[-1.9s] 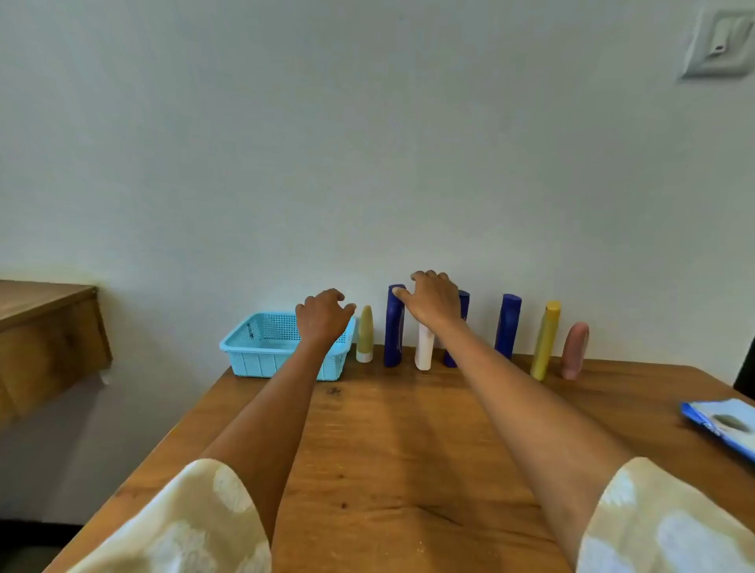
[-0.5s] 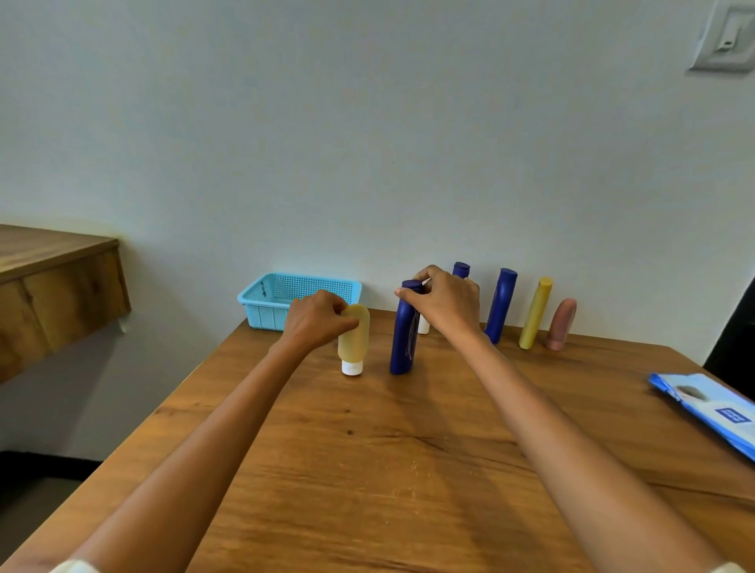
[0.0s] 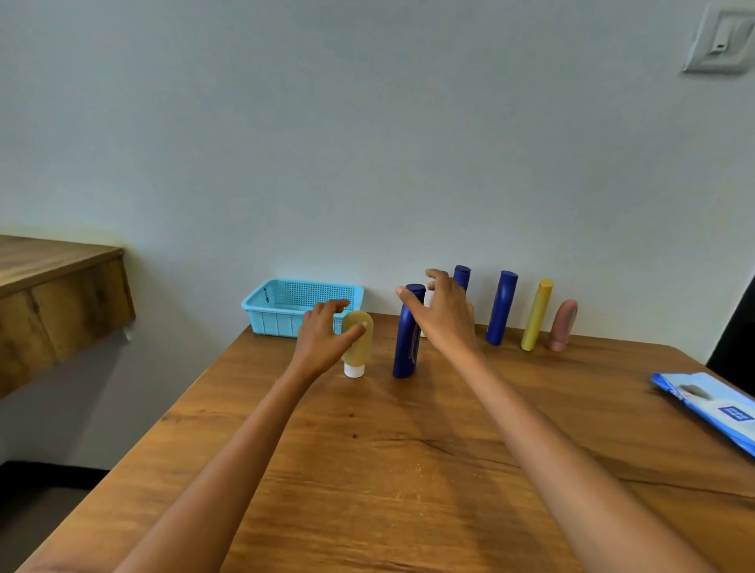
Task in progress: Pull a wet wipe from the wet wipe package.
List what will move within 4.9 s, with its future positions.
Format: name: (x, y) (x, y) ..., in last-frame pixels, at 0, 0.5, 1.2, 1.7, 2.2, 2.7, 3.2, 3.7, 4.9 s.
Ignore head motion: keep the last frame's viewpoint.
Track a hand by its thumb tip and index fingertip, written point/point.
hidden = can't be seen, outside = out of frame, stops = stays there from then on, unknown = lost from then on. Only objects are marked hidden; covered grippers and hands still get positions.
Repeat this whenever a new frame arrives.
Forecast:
blue wet wipe package: (717, 409) (717, 409) (695, 418) (668, 414) (668, 416) (659, 413) (672, 419) (669, 416) (690, 445)
left hand: (362, 324)/(347, 303) (615, 353)/(601, 334) (651, 400)/(641, 379) (676, 428)/(638, 371) (685, 437)/(641, 377) (674, 434)/(634, 381) (675, 436)/(633, 380) (675, 436)/(635, 375) (656, 404)/(652, 398)
right hand: (401, 287)/(428, 269) (593, 340)/(603, 318) (708, 408)/(719, 401) (664, 412)/(695, 429) (671, 415)/(688, 414) (649, 416)/(679, 415) (667, 393)/(703, 419) (692, 399)/(683, 383) (665, 393)/(668, 400)

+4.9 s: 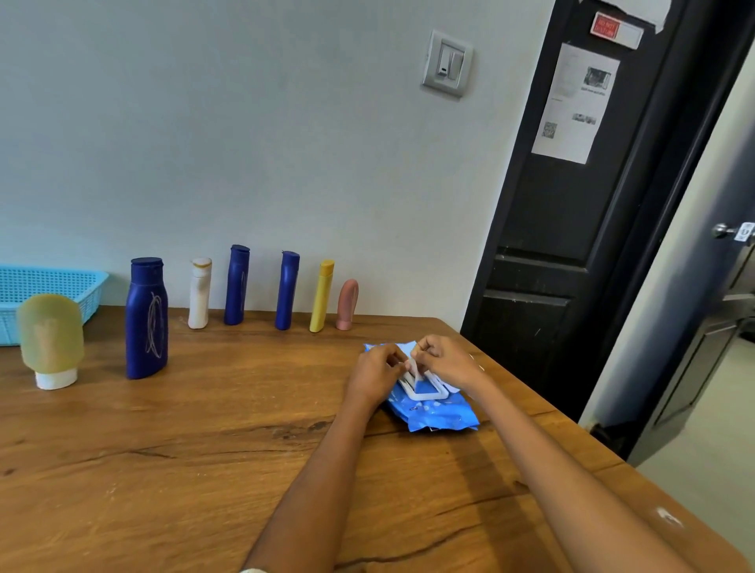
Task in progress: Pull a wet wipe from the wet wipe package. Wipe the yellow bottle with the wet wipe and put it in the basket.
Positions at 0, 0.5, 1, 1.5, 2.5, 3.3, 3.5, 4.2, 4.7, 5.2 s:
blue wet wipe package: (427, 393) (429, 394) (430, 389) (427, 384) (423, 377) (435, 381) stops
white wet wipe: (412, 367) (409, 369) (437, 333) (448, 350) (434, 357) (439, 377) (431, 352) (233, 358) (206, 264) (139, 249)
left hand: (406, 364)/(405, 359) (408, 367)/(398, 361) (420, 375)/(416, 368) (402, 375)/(415, 369) (416, 381)/(401, 349) (419, 366)/(410, 349) (403, 347)/(398, 352) (222, 337)/(229, 338) (147, 255)/(158, 255) (136, 192)/(136, 209)
right hand: (412, 353)/(414, 358) (405, 361)/(410, 372) (451, 318)/(447, 322) (458, 332)/(455, 337) (446, 338)/(437, 344) (441, 349)/(441, 358) (436, 329)/(432, 340) (224, 324)/(219, 338) (253, 230)/(237, 238) (90, 228)/(129, 234)

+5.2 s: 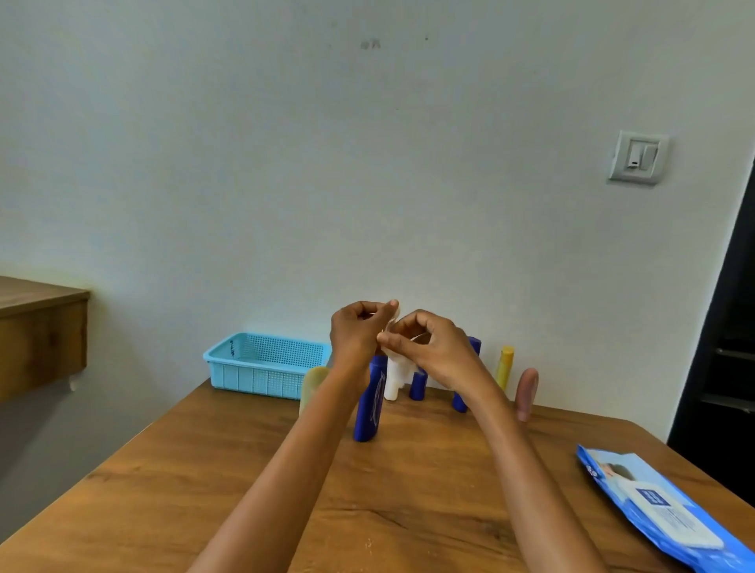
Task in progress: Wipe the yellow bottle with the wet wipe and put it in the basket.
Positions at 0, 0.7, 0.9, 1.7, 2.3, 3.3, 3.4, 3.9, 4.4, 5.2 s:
pale yellow squeeze bottle with white cap: (311, 388) (311, 388) (311, 388) (319, 396) (349, 308) (364, 285) (366, 289) (383, 303) (389, 304) (368, 292)
white wet wipe: (395, 343) (400, 342) (391, 347) (385, 341) (408, 317) (371, 304) (374, 309) (389, 305) (400, 309) (373, 290)
left hand: (394, 300)/(392, 312) (384, 319)/(391, 300) (317, 331)/(318, 314) (344, 418)/(283, 393) (357, 323)/(354, 310) (371, 305)/(391, 301) (373, 309)/(393, 307) (387, 316)/(405, 311) (394, 322)/(406, 313) (375, 310)/(395, 304)
right hand: (379, 330)/(388, 331) (403, 321)/(402, 312) (401, 326)/(396, 319) (396, 333)/(399, 312) (421, 310)/(419, 293) (369, 315)/(366, 301) (373, 315)/(369, 303) (392, 304)/(392, 290) (403, 303)/(404, 292) (379, 285)/(376, 279)

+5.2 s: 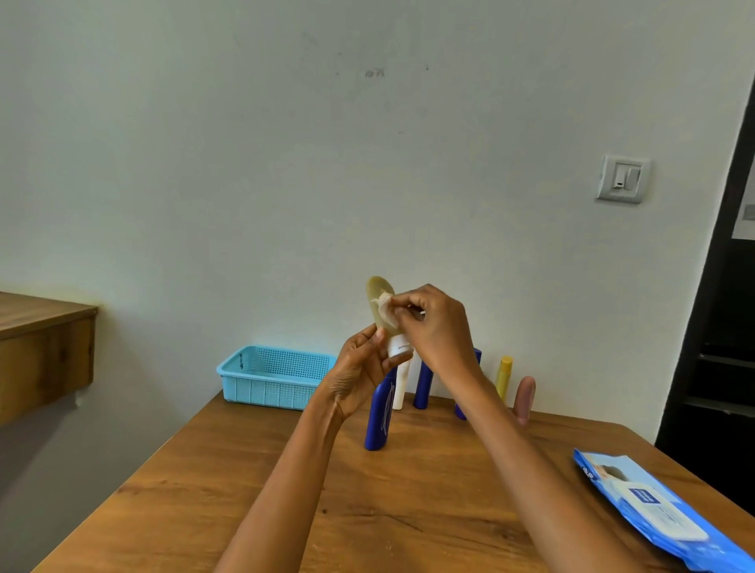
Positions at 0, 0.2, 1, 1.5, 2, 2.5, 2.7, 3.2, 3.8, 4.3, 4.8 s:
pale yellow squeeze bottle with white cap: (383, 311) (375, 303) (395, 321) (376, 309) (379, 301) (375, 301) (383, 314) (360, 301) (369, 312) (360, 299) (363, 300)
white wet wipe: (387, 308) (375, 297) (390, 306) (382, 321) (380, 305) (375, 304) (389, 315) (384, 336) (366, 322) (361, 294) (359, 288)
left hand: (393, 328)/(407, 321) (386, 322)/(401, 314) (402, 335)/(415, 329) (381, 325)/(399, 321) (385, 317)/(398, 315) (378, 323)/(392, 317) (381, 332)/(395, 323) (357, 314)/(374, 311) (367, 330)/(381, 323) (352, 310)/(372, 309) (359, 312)/(378, 312)
right hand: (393, 304)/(390, 298) (384, 300)/(374, 294) (403, 303)/(395, 299) (397, 319)/(382, 312) (402, 317)/(378, 299) (394, 313)/(374, 306) (404, 312)/(392, 308) (389, 336)/(373, 319) (387, 327)/(362, 318) (386, 304)/(363, 281) (377, 293)/(357, 279)

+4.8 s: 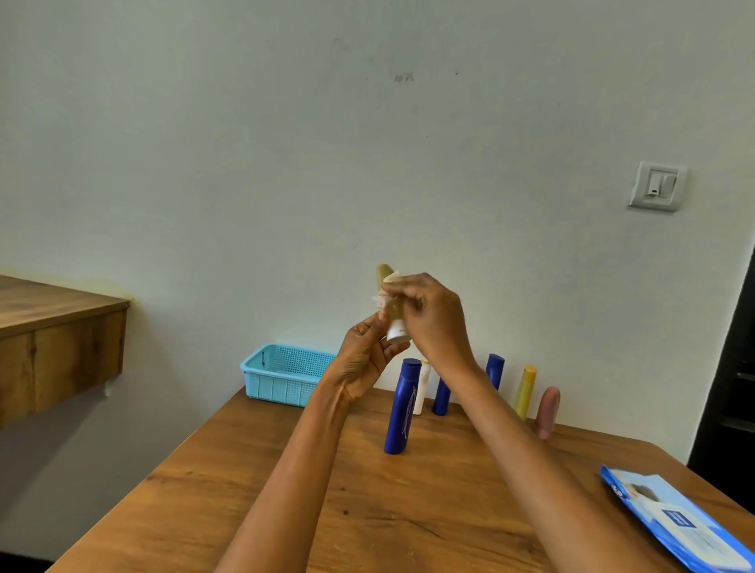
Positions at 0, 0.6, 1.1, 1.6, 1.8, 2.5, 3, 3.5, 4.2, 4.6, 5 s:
pale yellow squeeze bottle with white cap: (390, 301) (401, 297) (416, 298) (447, 310) (436, 308) (438, 309) (421, 306) (416, 291) (412, 298) (401, 295) (439, 312)
white wet wipe: (388, 289) (413, 314) (432, 307) (461, 342) (456, 334) (446, 328) (440, 326) (412, 304) (411, 262) (395, 297) (449, 284)
left hand: (387, 313)/(405, 314) (400, 311)/(413, 307) (423, 318)/(400, 297) (430, 326)/(432, 309) (429, 329)/(430, 316) (437, 330)/(434, 315) (413, 325)/(415, 316) (411, 312)/(418, 305) (404, 314)/(410, 307) (393, 309)/(402, 305) (432, 332)/(441, 324)
right hand: (405, 294)/(386, 280) (422, 318)/(412, 304) (421, 310)/(424, 299) (455, 324)/(452, 315) (451, 322)/(448, 309) (460, 327)/(453, 317) (453, 327)/(444, 318) (427, 313)/(420, 296) (429, 262)/(424, 256) (419, 302)/(403, 291) (460, 290)/(449, 277)

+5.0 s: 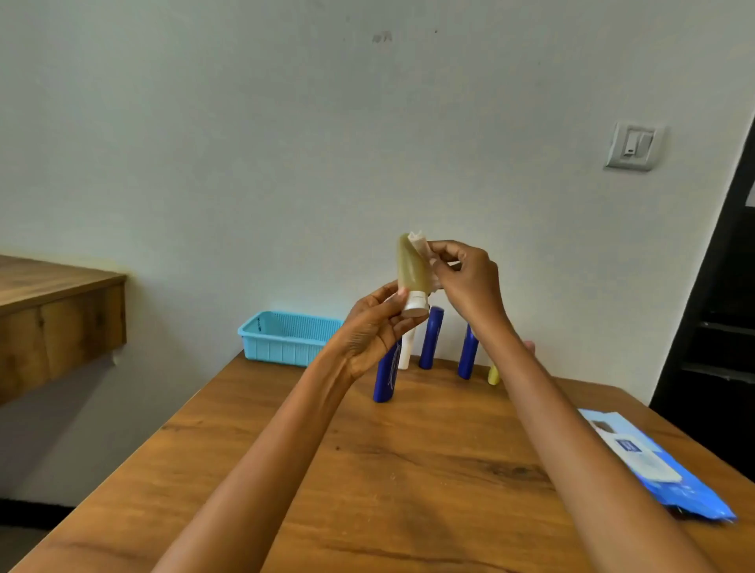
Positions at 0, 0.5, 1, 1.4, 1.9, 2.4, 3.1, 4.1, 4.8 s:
pale yellow squeeze bottle with white cap: (413, 274) (397, 392) (386, 427) (348, 402) (349, 392) (340, 377) (330, 358) stops
white wet wipe: (422, 248) (413, 390) (389, 394) (377, 394) (356, 385) (348, 352) (340, 345) (339, 328) (328, 358)
left hand: (406, 292)/(415, 285) (399, 419)/(404, 395) (388, 454)/(383, 427) (358, 426)/(342, 400) (363, 424)/(342, 398) (341, 392)/(349, 379) (312, 370)/(333, 370) (324, 366)/(331, 368) (333, 380)/(334, 375)
right hand: (432, 253)/(423, 242) (420, 380)/(408, 364) (396, 390)/(391, 369) (372, 380)/(366, 370) (357, 396)/(350, 383) (343, 362)/(338, 349) (343, 357)/(331, 344) (343, 333)/(340, 324) (339, 357)/(326, 344)

